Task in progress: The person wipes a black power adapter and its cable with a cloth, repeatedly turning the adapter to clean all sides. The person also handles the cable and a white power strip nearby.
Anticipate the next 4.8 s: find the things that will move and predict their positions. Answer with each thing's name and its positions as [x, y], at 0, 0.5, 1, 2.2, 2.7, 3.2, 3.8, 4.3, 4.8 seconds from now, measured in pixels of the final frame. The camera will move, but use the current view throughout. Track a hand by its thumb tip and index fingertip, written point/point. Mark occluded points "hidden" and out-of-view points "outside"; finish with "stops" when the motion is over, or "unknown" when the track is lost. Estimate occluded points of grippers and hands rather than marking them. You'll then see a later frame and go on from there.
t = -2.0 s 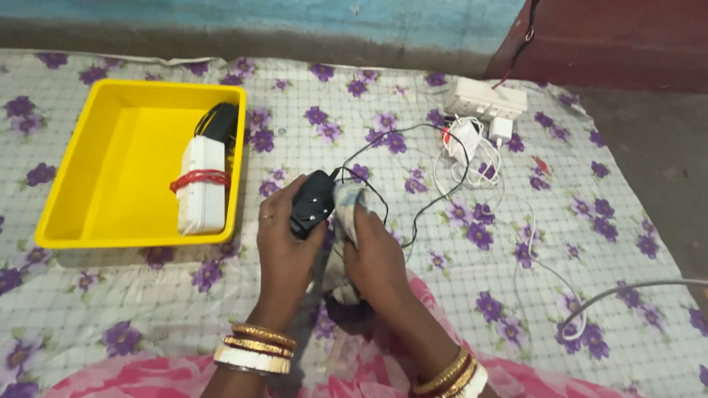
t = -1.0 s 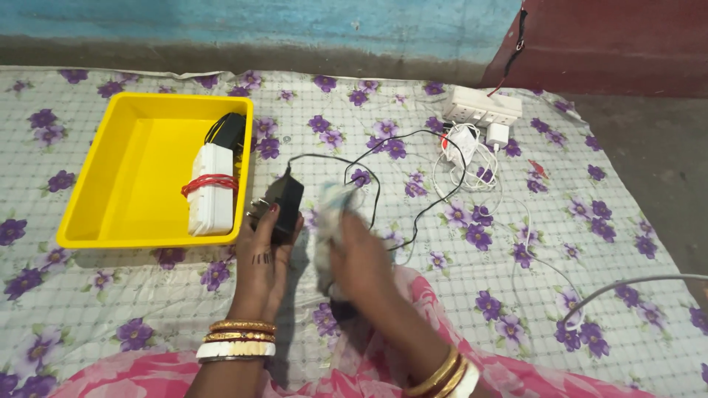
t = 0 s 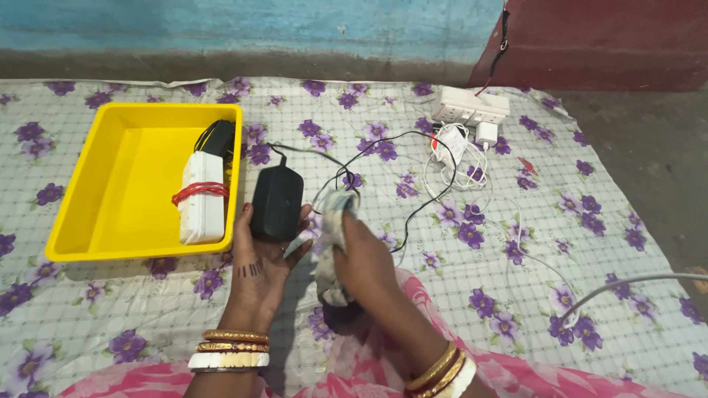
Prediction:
black power adapter with cable: [277, 202] [207, 190] [180, 200] [448, 159] [434, 162] [390, 177] [315, 207] [275, 212] [282, 212]
patterned cloth with dark hem: [333, 245] [375, 236] [373, 240] [411, 222] [403, 226] [379, 239] [343, 237] [303, 224] [310, 220]
left hand: [245, 208]/[280, 198] [169, 197]/[205, 187] [144, 212]/[186, 198] [386, 326]/[406, 303] [376, 348]/[369, 368] [383, 348]/[375, 341] [317, 232]/[295, 207] [279, 223]/[265, 196] [289, 224]/[269, 193]
right hand: [335, 248]/[343, 208] [383, 214]/[404, 179] [381, 225]/[392, 187] [475, 165]/[459, 158] [460, 167]/[444, 160] [413, 182]/[403, 179] [334, 215]/[345, 194] [307, 259]/[303, 221] [322, 259]/[317, 221]

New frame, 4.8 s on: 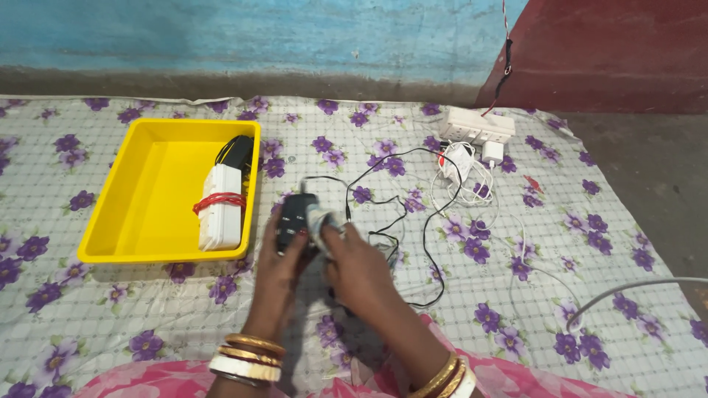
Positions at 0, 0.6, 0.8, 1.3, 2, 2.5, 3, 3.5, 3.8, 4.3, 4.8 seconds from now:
black power adapter with cable: [297, 222] [318, 225] [305, 220] [309, 223] [300, 217] [283, 212] [311, 221] [283, 211] [315, 224] [284, 215] [313, 223]
patterned cloth with dark hem: [322, 230] [348, 239] [323, 229] [332, 231] [321, 234] [301, 237] [340, 240] [302, 238] [346, 248] [359, 251] [357, 248]
left hand: [303, 233]/[284, 204] [314, 233]/[311, 210] [286, 224]/[299, 212] [293, 224]/[308, 217] [285, 221]/[297, 213] [268, 218]/[281, 209] [300, 226]/[306, 213] [271, 220]/[278, 210] [311, 229]/[313, 213] [274, 221]/[271, 209] [309, 231]/[305, 211]
right hand: [333, 268]/[329, 232] [353, 250]/[355, 211] [332, 266]/[328, 230] [339, 259]/[341, 218] [330, 265]/[331, 230] [316, 277]/[306, 241] [346, 250]/[350, 213] [317, 274]/[310, 239] [338, 235]/[355, 208] [356, 221]/[382, 206] [357, 216]/[369, 198]

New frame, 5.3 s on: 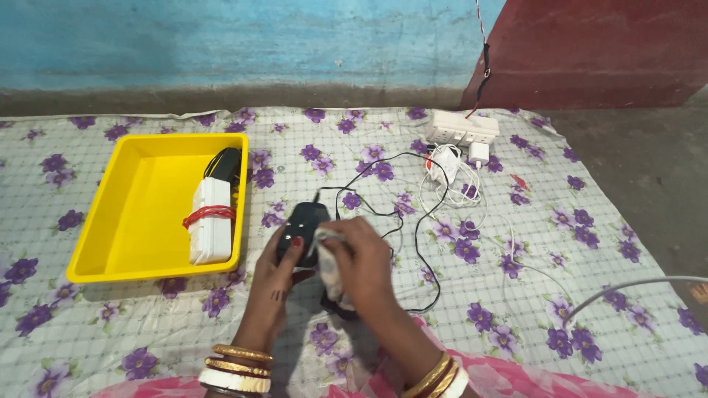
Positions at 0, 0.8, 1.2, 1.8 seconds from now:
black power adapter with cable: [303, 232] [323, 240] [295, 231] [298, 234]
patterned cloth with dark hem: [331, 263] [351, 268] [320, 268] [320, 269]
left hand: [298, 240]/[297, 221] [324, 253]/[315, 225] [291, 241]/[287, 221] [295, 244]/[289, 221]
right hand: [328, 239]/[327, 225] [354, 228]/[351, 217] [312, 254]/[310, 243] [316, 254]/[313, 241]

